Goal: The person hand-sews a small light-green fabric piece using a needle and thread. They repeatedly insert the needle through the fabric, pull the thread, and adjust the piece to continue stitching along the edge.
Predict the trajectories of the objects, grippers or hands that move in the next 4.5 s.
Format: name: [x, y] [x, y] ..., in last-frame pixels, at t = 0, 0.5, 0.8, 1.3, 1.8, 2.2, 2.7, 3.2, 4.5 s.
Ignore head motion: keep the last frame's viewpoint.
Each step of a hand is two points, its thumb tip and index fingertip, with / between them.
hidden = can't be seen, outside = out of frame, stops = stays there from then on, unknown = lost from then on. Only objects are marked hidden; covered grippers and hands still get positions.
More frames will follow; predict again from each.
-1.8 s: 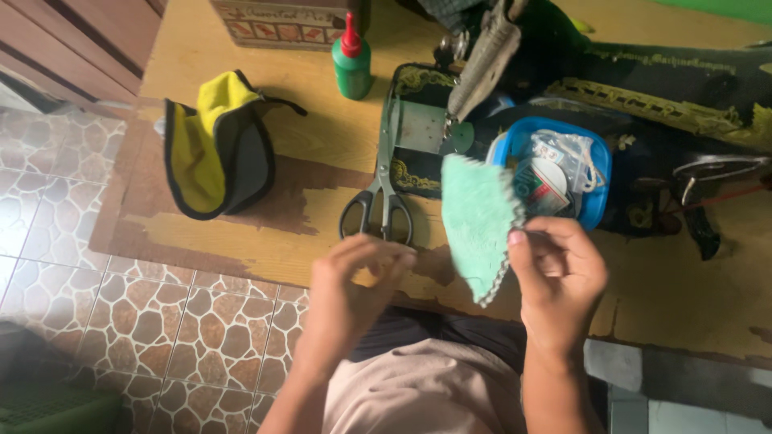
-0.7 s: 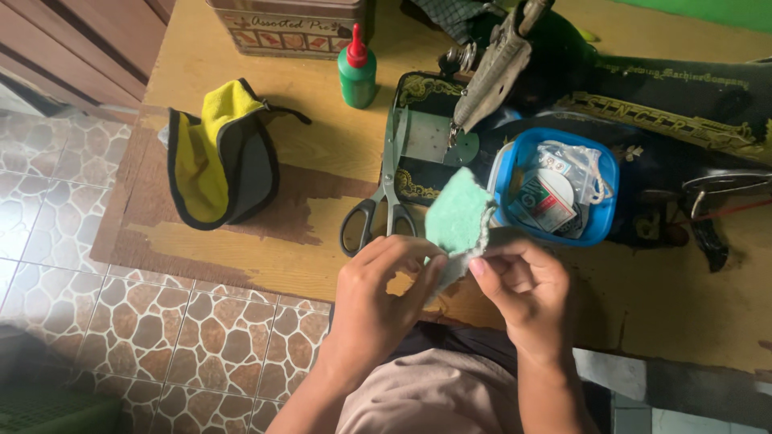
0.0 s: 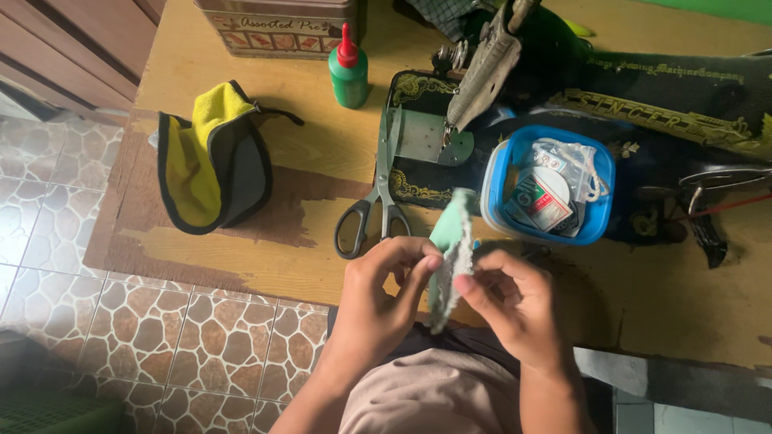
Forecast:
light-green fabric piece: [450, 256] [450, 265] [456, 266] [454, 268] [455, 287] [459, 300] [468, 315] [469, 302] [468, 290]
left hand: [435, 261]/[433, 256] [446, 275]/[443, 269] [444, 273]/[442, 270] [455, 279]/[444, 272] [440, 296]/[444, 290] [454, 311]/[454, 300] [460, 298]/[450, 293] [466, 303]/[456, 295] [469, 314]/[452, 286]
right hand: [460, 282]/[465, 282] [467, 286]/[471, 282] [479, 277]/[473, 273] [473, 288]/[467, 285] [484, 300]/[480, 285] [479, 295]/[481, 286] [490, 306]/[490, 301] [492, 294]/[487, 291] [498, 302]/[495, 283]

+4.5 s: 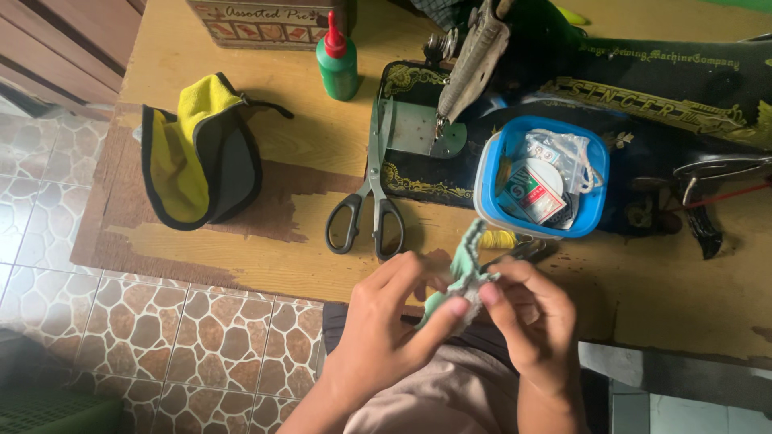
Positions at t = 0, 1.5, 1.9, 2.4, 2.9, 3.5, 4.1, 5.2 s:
light-green fabric piece: [460, 281] [451, 289] [459, 267] [465, 257] [467, 242] [500, 245] [492, 275] [485, 256]
left hand: [458, 305]/[441, 277] [441, 281]/[442, 266] [460, 293]/[457, 268] [455, 294]/[458, 275] [444, 297]/[447, 282] [429, 297]/[430, 286] [445, 290]/[440, 238] [445, 259]/[445, 249]
right hand: [490, 293]/[488, 273] [475, 278]/[480, 257] [488, 260]/[493, 248] [503, 253]/[506, 242] [518, 244]/[523, 230] [563, 237]/[571, 214] [559, 252]/[559, 216] [537, 263]/[565, 232]

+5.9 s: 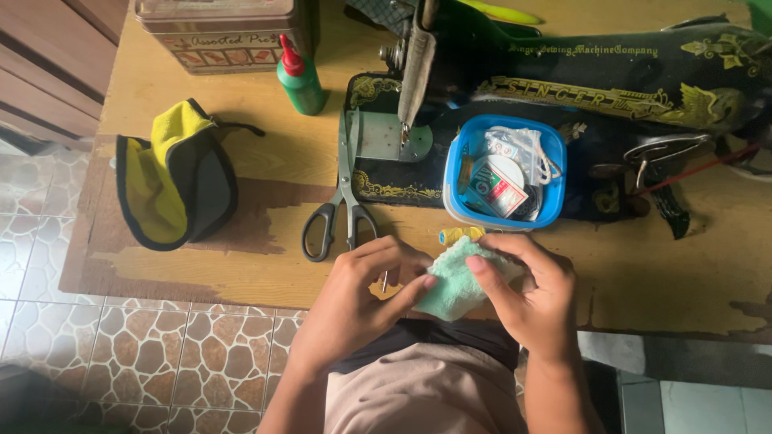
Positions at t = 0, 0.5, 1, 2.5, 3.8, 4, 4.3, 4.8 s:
light-green fabric piece: [462, 277] [451, 272] [443, 273] [410, 270] [427, 263] [433, 260] [446, 248] [454, 238]
left hand: [432, 284]/[424, 274] [430, 316]/[423, 282] [410, 290]/[411, 267] [396, 264]/[392, 238] [392, 257]/[378, 241] [396, 259]/[382, 239] [404, 267]/[383, 234] [408, 261]/[388, 229]
right hand: [474, 261]/[482, 245] [479, 263]/[484, 241] [482, 271]/[483, 249] [429, 261]/[428, 226] [472, 264]/[488, 229] [482, 254]/[499, 226] [499, 244]/[516, 221] [512, 234]/[530, 215]

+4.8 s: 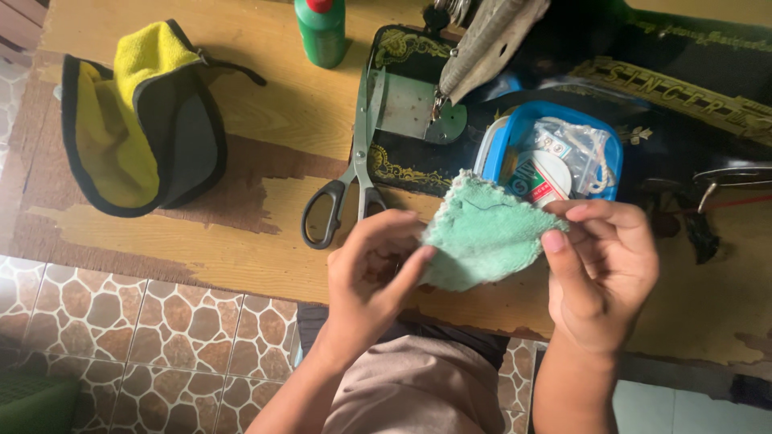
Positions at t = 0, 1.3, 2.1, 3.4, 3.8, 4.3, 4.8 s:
light-green fabric piece: [486, 234] [484, 259] [519, 237] [385, 212] [341, 180] [344, 203] [361, 207]
left hand: [429, 253]/[411, 214] [454, 255]/[436, 221] [409, 273]/[404, 247] [362, 227]/[360, 204] [339, 197]/[329, 172] [325, 209]/[318, 185] [332, 205]/[317, 177]
right hand: [553, 237]/[579, 218] [534, 284]/[559, 219] [564, 261]/[580, 243] [378, 290]/[373, 255] [438, 265]/[431, 252] [486, 262]/[480, 255] [504, 296]/[500, 287]

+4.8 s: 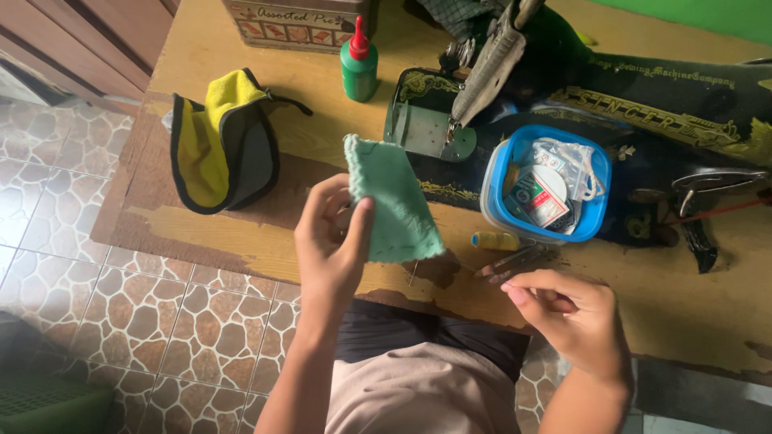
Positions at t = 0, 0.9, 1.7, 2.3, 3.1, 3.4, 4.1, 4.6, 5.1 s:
light-green fabric piece: [392, 203] [432, 241] [481, 271] [480, 252] [439, 226] [441, 227] [449, 223] [451, 225] [436, 257]
left hand: [369, 200]/[359, 177] [399, 229]/[387, 198] [451, 313]/[437, 235] [422, 266]/[421, 236] [410, 258]/[392, 229] [413, 262]/[402, 238] [438, 264]/[442, 226] [424, 259]/[407, 218] [428, 239]/[421, 234]
right hand: [512, 292]/[508, 284] [502, 286]/[507, 270] [508, 268]/[516, 281] [515, 270]/[516, 257] [501, 278]/[524, 261] [482, 294]/[491, 281] [468, 275]/[485, 261] [478, 269]/[484, 258] [498, 283]/[498, 278]

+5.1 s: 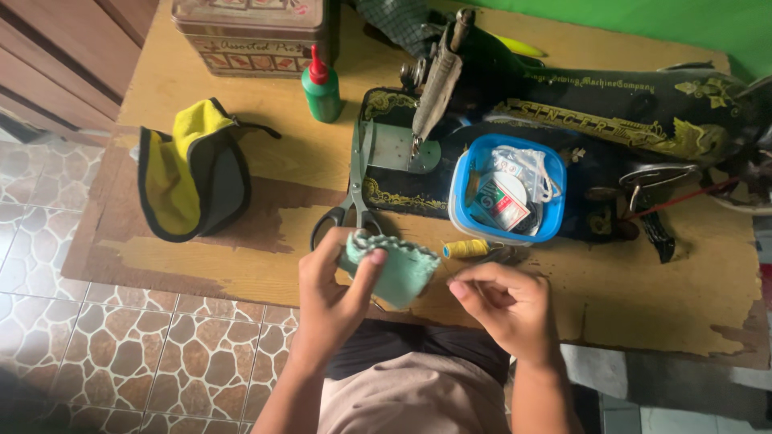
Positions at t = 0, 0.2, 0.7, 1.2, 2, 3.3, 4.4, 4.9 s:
light-green fabric piece: [392, 266] [393, 272] [414, 267] [418, 261] [433, 265] [438, 264] [457, 266] [449, 263]
sewing needle with thread: [444, 282] [458, 282] [494, 263] [485, 272] hidden hidden hidden hidden
left hand: [382, 250]/[376, 246] [381, 247]/[374, 240] [405, 247]/[397, 235] [397, 235]/[402, 200] [423, 256]/[423, 238] [431, 259]/[427, 237] [402, 273]/[404, 253] [394, 271]/[401, 246]
right hand: [459, 286]/[458, 281] [475, 286]/[475, 278] [508, 263]/[513, 258] [502, 277]/[504, 274] [472, 280]/[483, 254] [468, 265]/[477, 248] [513, 283]/[525, 262] [491, 289]/[510, 241]

